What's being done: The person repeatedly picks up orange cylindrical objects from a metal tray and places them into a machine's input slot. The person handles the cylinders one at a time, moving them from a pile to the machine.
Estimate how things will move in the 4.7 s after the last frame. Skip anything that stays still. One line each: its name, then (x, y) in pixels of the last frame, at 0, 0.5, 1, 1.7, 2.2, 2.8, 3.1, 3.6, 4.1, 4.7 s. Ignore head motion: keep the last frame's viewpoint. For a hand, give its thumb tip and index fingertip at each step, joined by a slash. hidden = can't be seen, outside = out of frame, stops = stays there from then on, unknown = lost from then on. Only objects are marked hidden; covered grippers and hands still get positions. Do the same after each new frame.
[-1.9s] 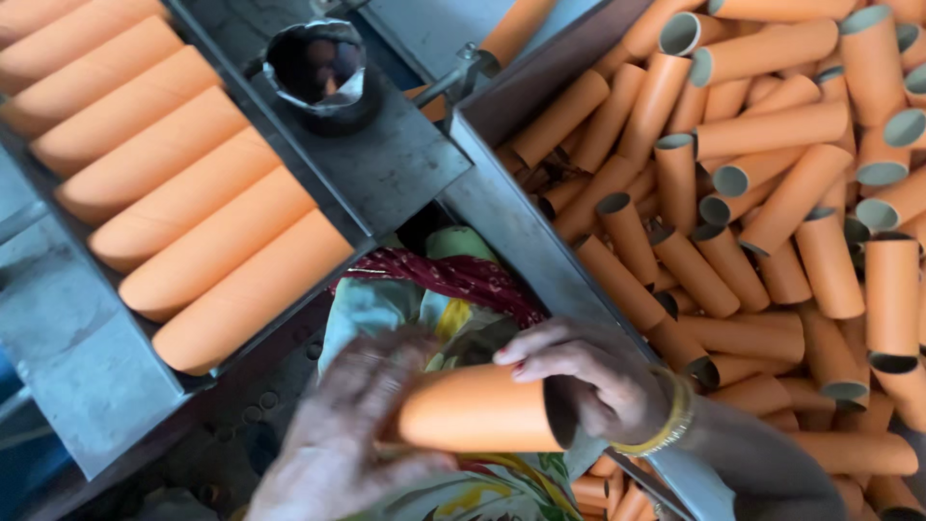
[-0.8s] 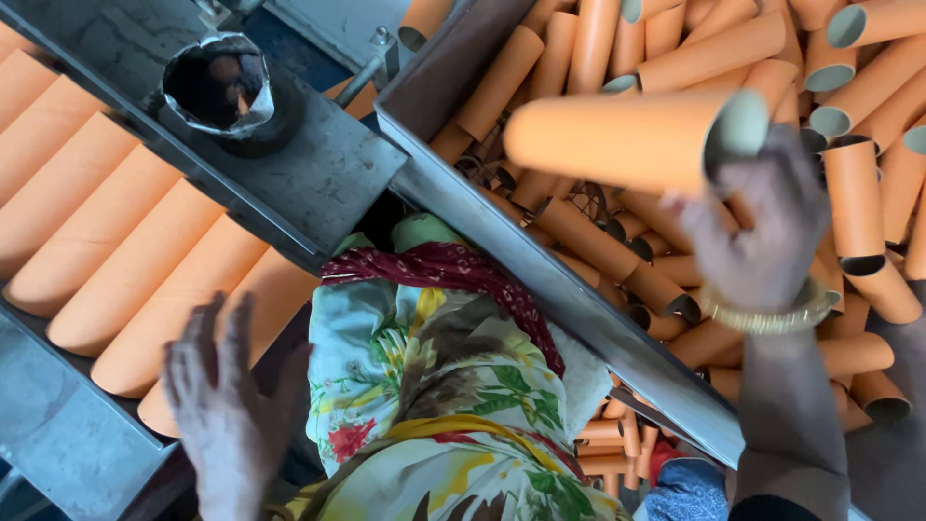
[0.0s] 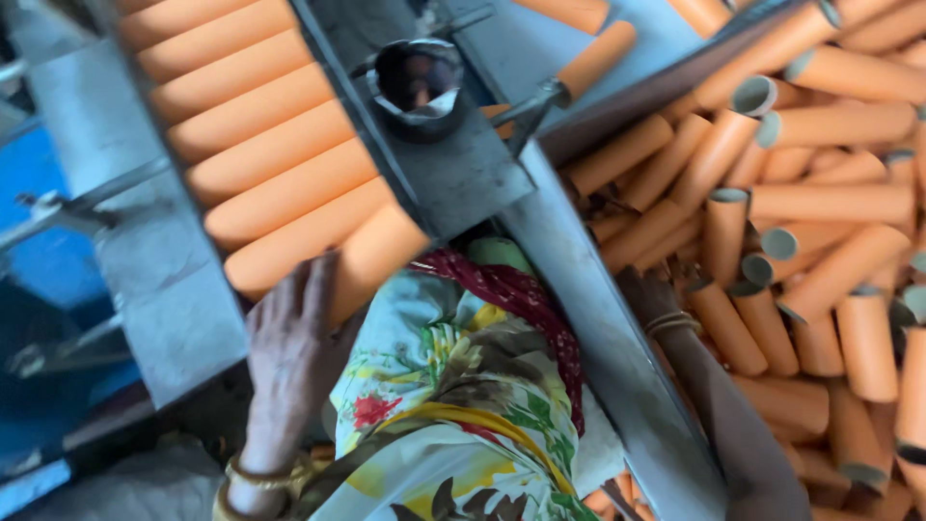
orange cardboard tube: (362, 263) (331, 282) (340, 267) (253, 187) stops
orange cardboard tube: hidden (785, 278) (591, 323) (366, 277) (366, 274) (378, 228) stops
orange cardboard tube: hidden hidden (753, 347) (669, 352) (783, 263) (465, 343) (340, 291) (328, 282) (289, 261) (271, 214)
orange cardboard tube: hidden hidden hidden hidden hidden hidden hidden (781, 247) (742, 286) (547, 311)
left hand: (362, 315)/(326, 252) (338, 316)/(298, 263) (406, 373)/(352, 280) (348, 321)/(316, 264) (349, 312)/(322, 261) (426, 389)/(419, 307) (354, 327)/(309, 267) (334, 320)/(306, 257) (372, 316)/(340, 247) (499, 351)/(523, 267)
right hand: (615, 286)/(619, 275) (798, 314)/(818, 319) (538, 402)/(553, 394) (665, 393)/(691, 364) (782, 322)/(850, 291) (531, 409)/(540, 342) (646, 311)/(649, 294) (735, 264)/(763, 233) (739, 293)/(745, 260) (680, 344)/(699, 309)

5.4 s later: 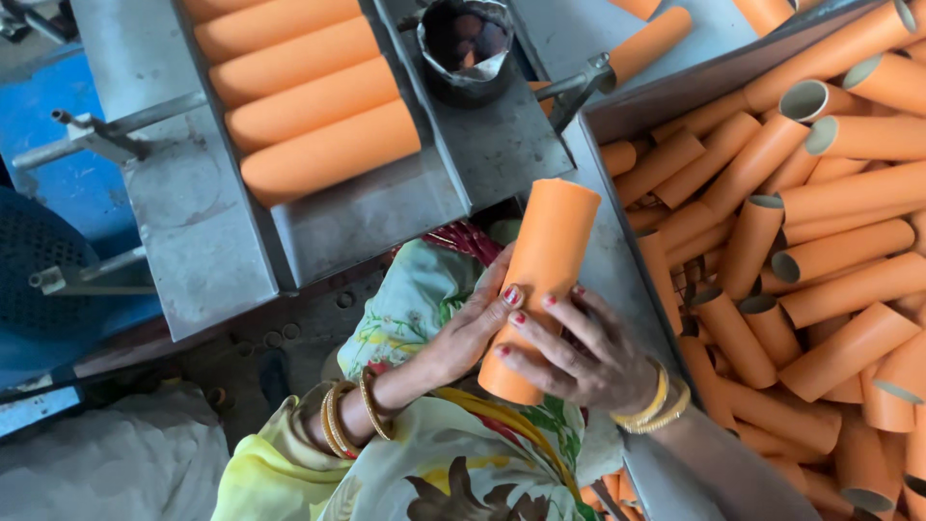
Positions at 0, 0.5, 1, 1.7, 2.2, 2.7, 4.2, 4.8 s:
orange cardboard tube: (538, 289) (684, 165) (570, 8) hidden hidden hidden hidden hidden
orange cardboard tube: hidden hidden hidden hidden (678, 232) (675, 255) (412, 4) (412, 4)
orange cardboard tube: hidden hidden hidden hidden hidden hidden (385, 118) (358, 89)
orange cardboard tube: hidden hidden hidden hidden hidden hidden (741, 153) (712, 151)
left hand: (514, 292)/(519, 243) (398, 269)/(387, 217) (351, 244)/(334, 199) (356, 218)/(338, 177) (346, 221)/(335, 180) (533, 309)/(577, 220) (364, 189)/(342, 85) (344, 151)/(323, 75)
right hand: (525, 356)/(512, 341) (743, 182)/(848, 103) outside (524, 223)/(512, 181) (632, 261)/(642, 246) (703, 339)/(721, 305) (696, 152)/(724, 118) (696, 169)/(691, 145)

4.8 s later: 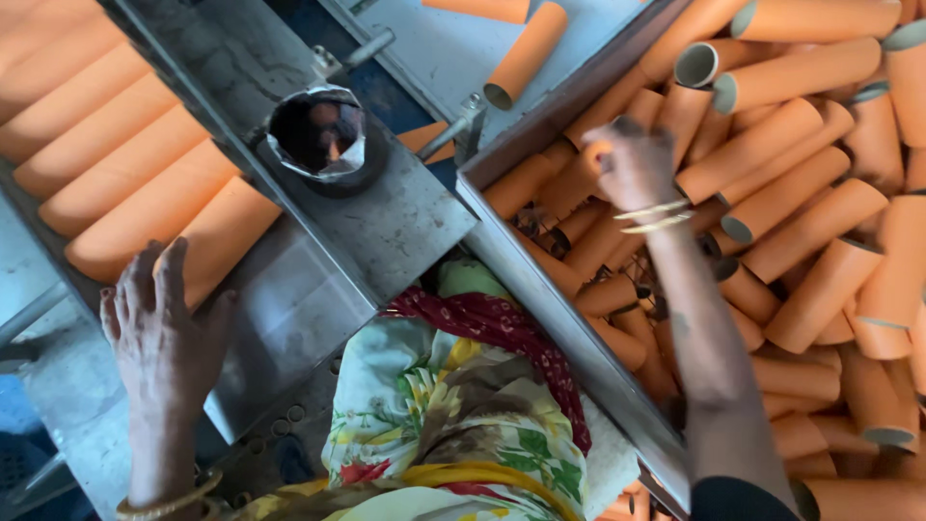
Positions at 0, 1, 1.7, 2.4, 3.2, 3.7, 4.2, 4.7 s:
orange cardboard tube: (217, 239) (239, 210) (239, 210) (239, 210) hidden hidden hidden hidden
orange cardboard tube: (600, 152) (252, 241) (376, 282) (376, 282) (376, 282) hidden hidden hidden
orange cardboard tube: (518, 185) (521, 192) (633, 287) (254, 265) (276, 212) (276, 212) (276, 212) hidden
orange cardboard tube: hidden hidden (916, 215) (808, 221) (397, 267) (236, 253) (196, 226) (196, 226)
orange cardboard tube: hidden hidden outside outside outside (848, 243) (450, 311) (249, 267)
left hand: (234, 296)/(176, 239) (235, 304)/(176, 241) (435, 376)/(401, 294) (248, 312)/(196, 263) (358, 333)/(321, 260) (247, 320)/(190, 265) (393, 360)/(359, 287) (226, 329)/(167, 288)
right hand: (605, 156)/(591, 136) (533, 180)/(557, 154) (636, 342)/(659, 343) (830, 239)/(880, 222) (747, 210)/(780, 167) (815, 236)/(833, 221) (610, 267)/(603, 243) (654, 281)/(666, 274)

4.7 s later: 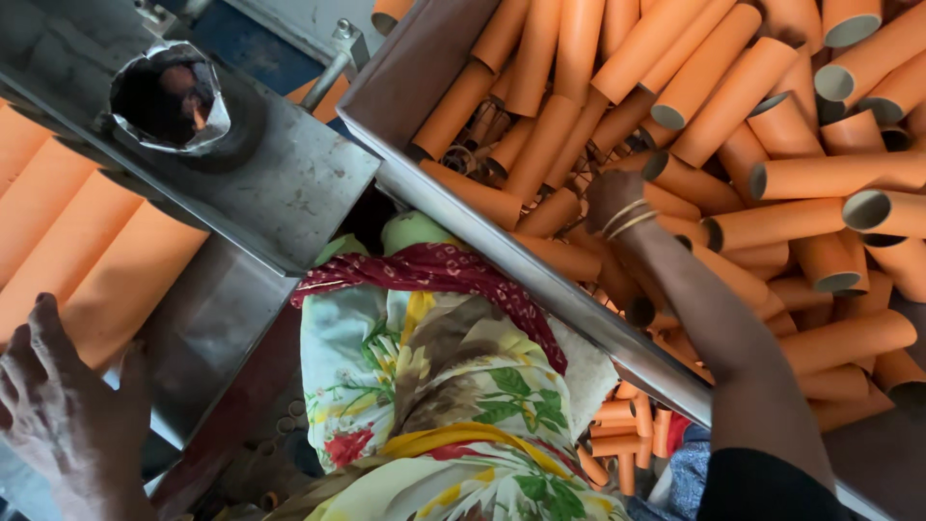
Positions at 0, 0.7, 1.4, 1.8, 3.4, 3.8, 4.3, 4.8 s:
orange cardboard tube: (130, 282) outside (77, 232) (77, 232) hidden hidden hidden hidden
orange cardboard tube: hidden (446, 100) (106, 284) (116, 257) hidden hidden hidden hidden
orange cardboard tube: hidden (467, 212) (175, 305) (175, 298) (181, 222) (181, 222) hidden hidden
orange cardboard tube: hidden hidden (636, 242) (635, 259) (187, 292) (145, 270) stops
orange cardboard tube: hidden hidden hidden hidden (643, 174) (400, 346) (156, 320) (157, 306)
orange cardboard tube: hidden hidden hidden hidden (543, 211) (543, 211) (543, 211) (564, 208)
left hand: (137, 352)/(47, 325) (122, 344)/(20, 322) (192, 354)/(106, 309) (176, 350)/(106, 321) (213, 341)/(125, 301) (365, 359)/(373, 301) (165, 387)/(95, 363) (175, 367)/(116, 339)
right hand: (594, 207)/(604, 198) (565, 144)/(572, 121) (420, 208)/(393, 167) (615, 241)/(622, 194) (654, 230)/(676, 172) (516, 360)/(467, 271) (563, 229)/(565, 188) (572, 212)/(580, 190)

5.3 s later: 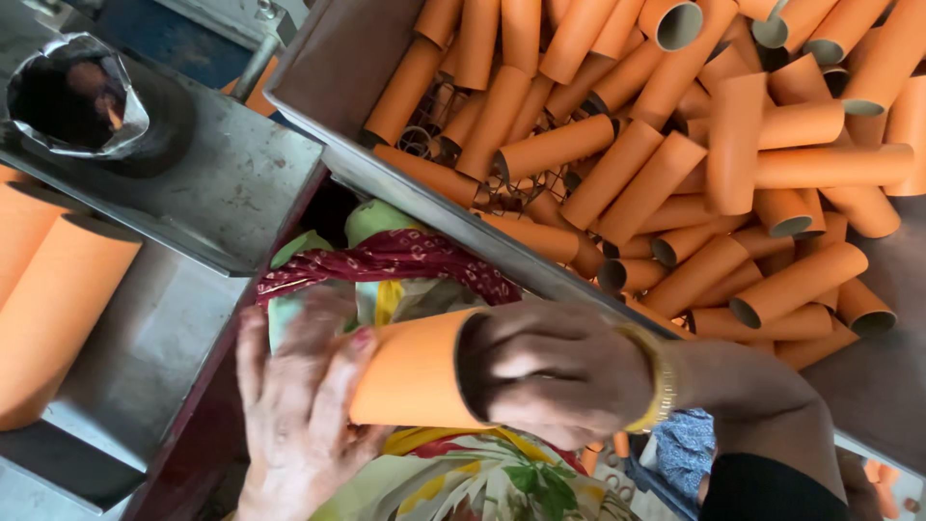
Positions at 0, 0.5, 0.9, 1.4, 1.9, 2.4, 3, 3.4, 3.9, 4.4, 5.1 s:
orange cardboard tube: (420, 369) (79, 308) (90, 359) (13, 288) (13, 288) (13, 288) (13, 288) (13, 288) hidden hidden hidden
orange cardboard tube: (734, 145) (688, 125) (690, 85) (339, 304) (123, 321) (59, 328) (28, 300) (28, 300) (28, 300) hidden hidden
orange cardboard tube: (611, 174) (611, 174) (611, 174) (611, 174) (613, 179) outside outside (67, 328) (54, 339) (71, 255) hidden
orange cardboard tube: (651, 188) (651, 188) (651, 188) (651, 188) (631, 218) (516, 99) (151, 374) (196, 335) (171, 342) (52, 287) (52, 287)
orange cardboard tube: (557, 148) (557, 148) (557, 148) (557, 148) (557, 148) hidden hidden hidden (542, 170) (460, 227) (91, 329)
left hand: (385, 389)/(348, 325) (122, 357)/(14, 325) (247, 334)/(144, 272) (329, 367)/(257, 294) (128, 388)/(53, 361) (101, 386)/outside (204, 400)/(59, 352) (206, 383)/(104, 341) (198, 381)/(113, 352) (377, 351)/(295, 290) (175, 376)/(62, 340)
right hand: (475, 416)/(467, 398) (672, 157)/(712, 100) (650, 113)/(722, 39) (525, 207)/(521, 144) (642, 175)/(653, 147) (601, 51)/(607, 36) (159, 317)/(126, 257) (474, 147)/(458, 112) (552, 163)/(568, 131) (546, 264)/(539, 254) (716, 190)/(737, 167)

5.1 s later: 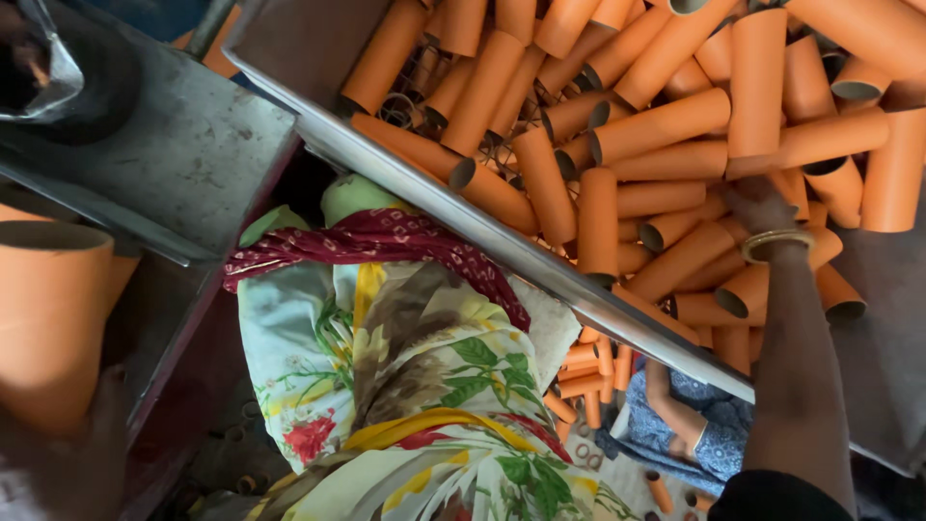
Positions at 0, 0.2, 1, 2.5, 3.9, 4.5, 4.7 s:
orange cardboard tube: (51, 318) (82, 320) (80, 322) outside stops
orange cardboard tube: hidden hidden (662, 87) (21, 339) stops
orange cardboard tube: hidden hidden hidden (241, 344) outside outside outside
orange cardboard tube: hidden hidden hidden hidden (695, 79) (79, 403) (3, 392)
orange cardboard tube: hidden hidden hidden hidden (686, 129) (191, 432) (134, 394)
left hand: (147, 375)/(15, 341) (130, 372)/outside (181, 399)/(64, 377) (257, 393)/(172, 346) (120, 423)/outside outside (186, 449)/(34, 405)
right hand: (715, 184)/(737, 160) (689, 184)/(720, 158) (635, 80)/(645, 59) (588, 190)/(583, 160) (674, 109)/(673, 84) (270, 316)/(247, 293) (181, 305)/(138, 287)

